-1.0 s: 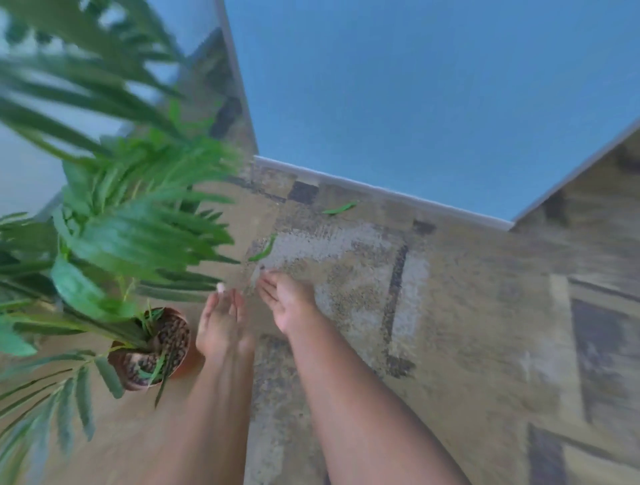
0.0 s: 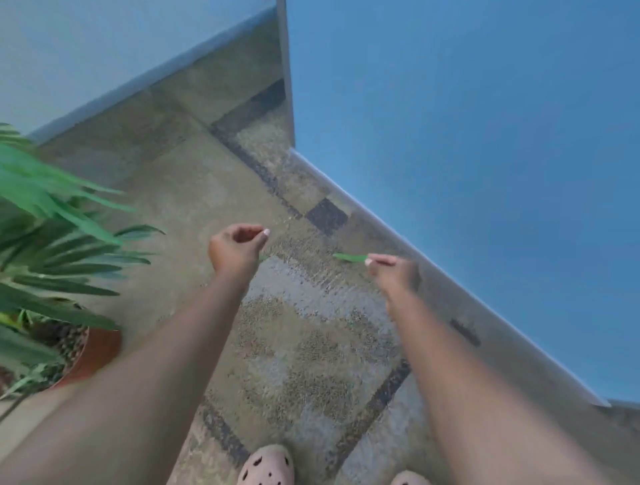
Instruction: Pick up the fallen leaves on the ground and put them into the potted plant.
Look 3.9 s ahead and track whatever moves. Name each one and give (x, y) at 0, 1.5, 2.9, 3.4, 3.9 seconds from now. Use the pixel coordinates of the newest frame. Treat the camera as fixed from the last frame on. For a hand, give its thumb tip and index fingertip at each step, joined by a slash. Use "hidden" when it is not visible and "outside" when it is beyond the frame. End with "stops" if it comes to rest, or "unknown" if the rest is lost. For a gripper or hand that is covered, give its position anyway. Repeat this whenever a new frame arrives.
narrow green leaf: hidden (222, 276) (8, 372) (14, 362) (14, 362)
narrow green leaf: (353, 258) (254, 265) (70, 338) (61, 352) (50, 368)
left hand: (267, 237)/(262, 233) (233, 290)/(223, 285) outside unknown
right hand: (365, 265)/(367, 259) (265, 271)/(261, 261) (57, 325)/(65, 321) unknown

